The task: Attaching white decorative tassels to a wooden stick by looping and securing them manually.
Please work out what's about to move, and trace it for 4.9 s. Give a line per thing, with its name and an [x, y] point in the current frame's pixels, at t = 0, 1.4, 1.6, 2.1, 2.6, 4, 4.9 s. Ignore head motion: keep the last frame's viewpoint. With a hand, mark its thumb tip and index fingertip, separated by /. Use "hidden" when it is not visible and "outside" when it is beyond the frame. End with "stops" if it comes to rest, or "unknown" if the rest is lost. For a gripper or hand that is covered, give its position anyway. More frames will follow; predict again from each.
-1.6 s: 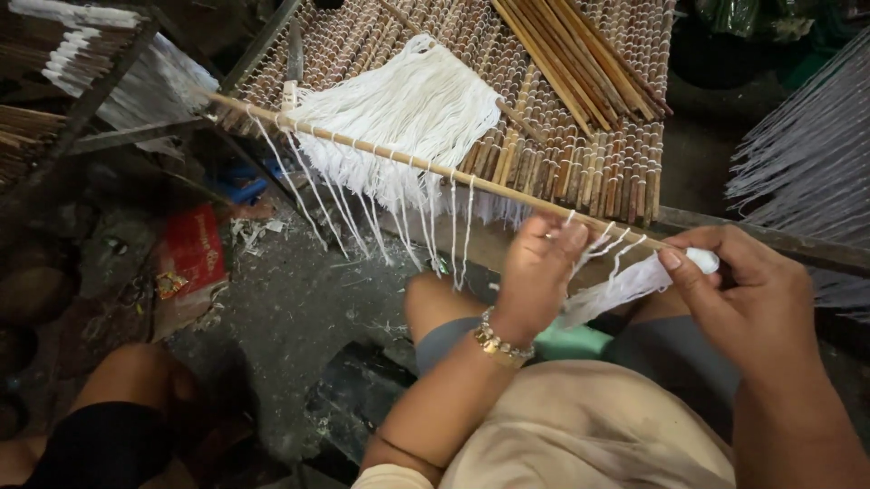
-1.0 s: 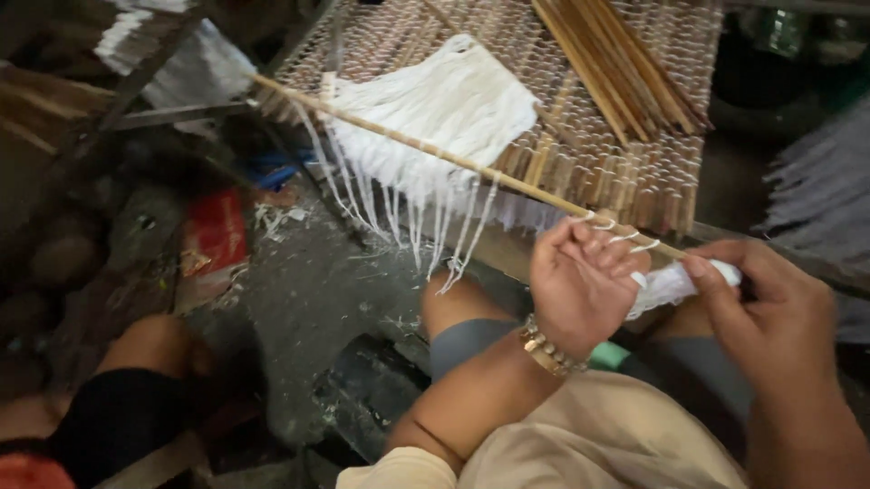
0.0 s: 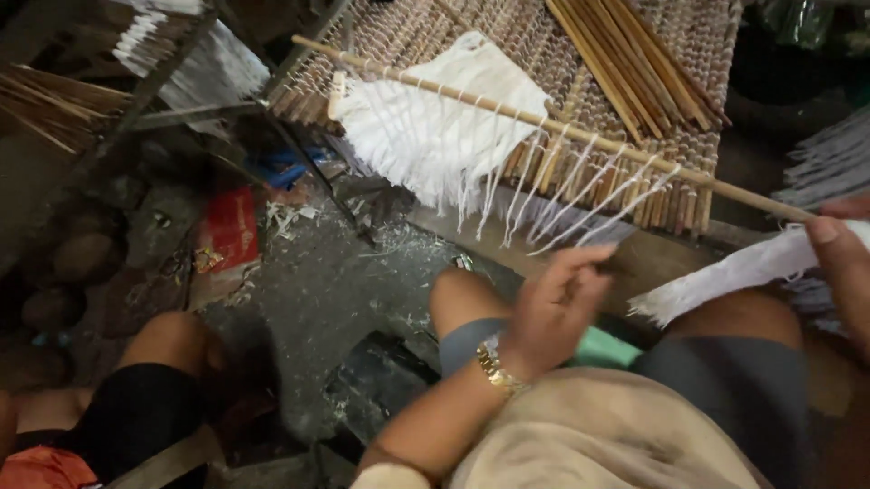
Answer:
wooden stick with hanging white strings: [557, 128] [470, 151] [470, 147] [462, 154] [454, 152] [301, 203] [343, 202]
small bundle of white looped strings: [748, 269] [689, 282] [679, 279] [671, 284] [677, 278] [587, 213] [627, 178]
left hand: [590, 272]/[600, 251] [672, 264]/[664, 269] [662, 252]/[666, 252] [651, 253]/[663, 258] [661, 257]/[643, 276] [392, 209]/[405, 206] [574, 238]/[588, 231]
right hand: [816, 217]/[817, 212] [728, 259]/[721, 245] [730, 257]/[718, 241] [727, 261]/[713, 242] [713, 265]/[703, 246] [706, 165]/[692, 149] [650, 241]/[628, 228]

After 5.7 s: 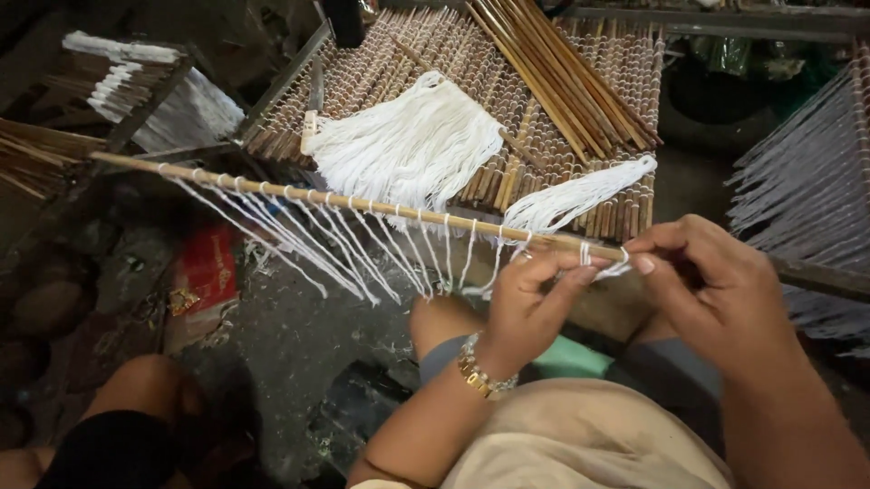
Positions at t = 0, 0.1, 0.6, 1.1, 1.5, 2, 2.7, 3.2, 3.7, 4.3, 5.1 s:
wooden stick with hanging white strings: [367, 205] [373, 198] [374, 184] [391, 168] [584, 46] [735, 79] outside outside outside [863, 146] hidden
small bundle of white looped strings: [576, 196] [576, 196] [576, 196] [576, 196] [576, 196] [576, 196] [576, 196] [576, 196] [576, 196] [578, 195] [499, 301]
left hand: [587, 271]/[599, 264] [576, 267]/[592, 256] [574, 256]/[585, 253] [563, 238]/[571, 266] [557, 273]/[558, 300] [508, 330]/[516, 339] [510, 329]/[517, 334] [511, 327]/[518, 333] [508, 328]/[517, 335] [515, 333]/[522, 339] [533, 305]/[532, 298]
right hand: [643, 258]/[632, 249] [653, 255]/[629, 244] [651, 257]/[623, 239] [662, 261]/[635, 236] outside/[851, 154] unknown

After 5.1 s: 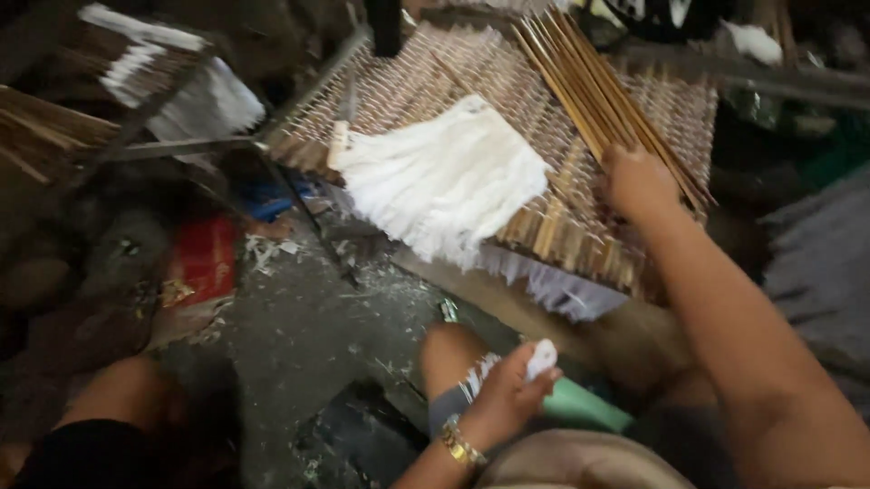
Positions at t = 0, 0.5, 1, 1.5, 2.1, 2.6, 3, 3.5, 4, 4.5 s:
small bundle of white looped strings: [523, 367] [528, 333] [548, 343] [593, 349] [583, 369] [530, 347] [425, 306] [429, 307] [515, 368] [557, 347]
pale pointed wooden stick: hidden [607, 112] [695, 419] [739, 427] [736, 408] [649, 334] [544, 313] [557, 287] [463, 319] [558, 301]
left hand: [557, 372]/[554, 360] [525, 322]/[532, 300] [546, 316]/[543, 290] [575, 336]/[589, 308] [578, 327]/[583, 317] [487, 304]/[483, 275] [444, 295]/[467, 275] [425, 316]/[425, 292] [541, 337]/[549, 299] [510, 320]/[517, 299]
right hand: [611, 174]/[612, 163] [689, 141]/[683, 148] [649, 387]/[655, 398] [694, 401]/[690, 382] [676, 372]/[644, 361] [755, 354]/[728, 340] [757, 369]/[760, 350] [793, 398]/[753, 367] [662, 387]/[648, 362] [760, 380]/[755, 361]

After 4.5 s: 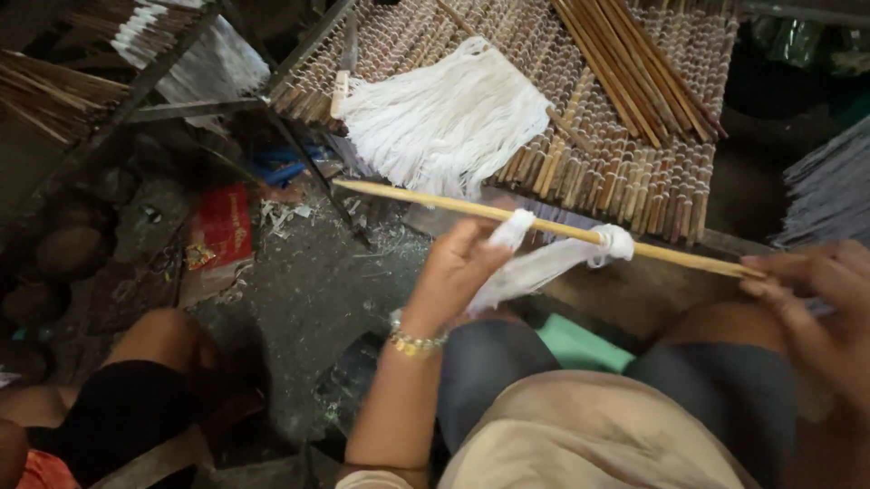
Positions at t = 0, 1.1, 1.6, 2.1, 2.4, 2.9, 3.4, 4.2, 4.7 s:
small bundle of white looped strings: [544, 261] [627, 281] [633, 277] [668, 269] [652, 290] [644, 289] [650, 287] [651, 290] [663, 311]
pale pointed wooden stick: [551, 225] [600, 241] [590, 239] [618, 211] [606, 247] [605, 250] [605, 243] [611, 247] [610, 257]
left hand: [498, 235]/[506, 218] [615, 275]/[619, 264] [604, 259]/[614, 256] [637, 276]/[654, 258] [626, 271]/[632, 260] [630, 277]/[639, 274] [631, 274]/[639, 276] [624, 270]/[597, 288] [578, 254]/[597, 253]
right hand: [743, 289]/[740, 271] [670, 254]/[646, 244] [654, 259]/[663, 246] [698, 255]/[674, 258] [686, 262]/[674, 261] [668, 270]/[678, 266] [650, 270]/[673, 266] [668, 267]/[682, 264] [757, 289]/[720, 244]

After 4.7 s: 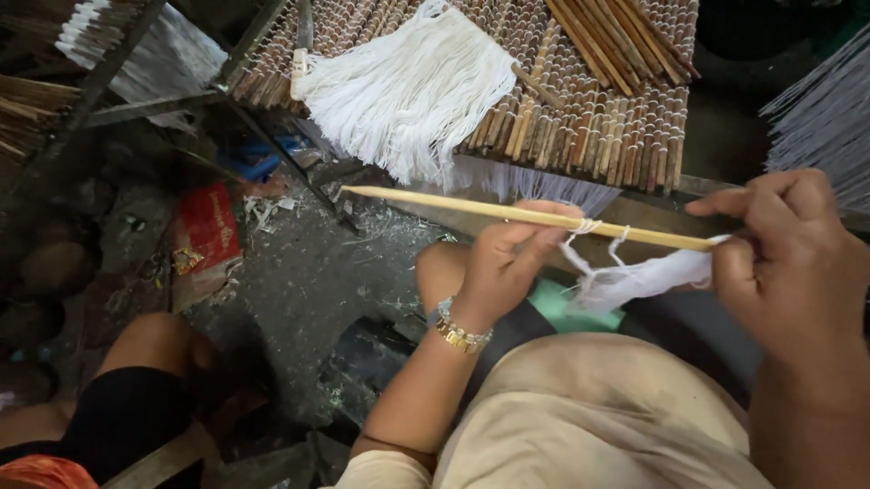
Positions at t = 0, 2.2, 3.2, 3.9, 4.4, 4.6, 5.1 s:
small bundle of white looped strings: [650, 276] [709, 227] [637, 270] [654, 258] [628, 267] [639, 269] [648, 271]
pale pointed wooden stick: [591, 227] [616, 145] [532, 194] [524, 194] [546, 198] [558, 208] [557, 195]
left hand: [558, 227]/[577, 223] [628, 210]/[648, 197] [549, 216]/[569, 221] [640, 256]/[648, 239] [588, 228]/[594, 222] [570, 230]/[577, 223] [548, 221]/[556, 209]
right hand: [743, 245]/[702, 202] [739, 192]/[741, 162] [693, 235]/[681, 221] [660, 239]/[672, 228] [678, 238]/[657, 213] [677, 244]/[665, 212] [698, 229]/[693, 204]

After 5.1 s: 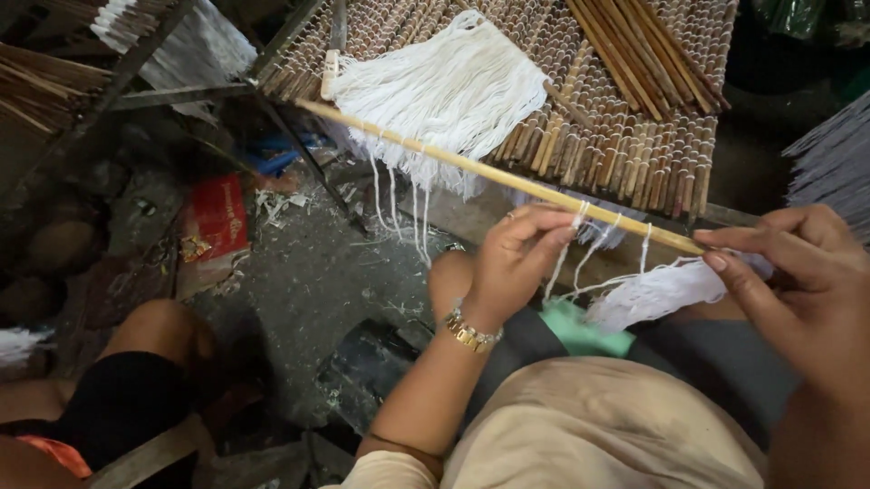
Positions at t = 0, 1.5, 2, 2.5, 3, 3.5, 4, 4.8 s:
small bundle of white looped strings: [663, 288] hidden [717, 261] [669, 270] [666, 261] [658, 279] [656, 279] [655, 273]
pale pointed wooden stick: [578, 206] hidden [560, 180] [393, 158] [425, 156] [457, 153] [465, 158] [436, 146]
left hand: [567, 232]/[575, 220] [464, 208]/[478, 240] [626, 243]/[639, 242] [661, 255]/[668, 249] [658, 267]/[649, 251] [608, 230]/[637, 237] [590, 219]/[603, 219] [626, 234]/[642, 246]

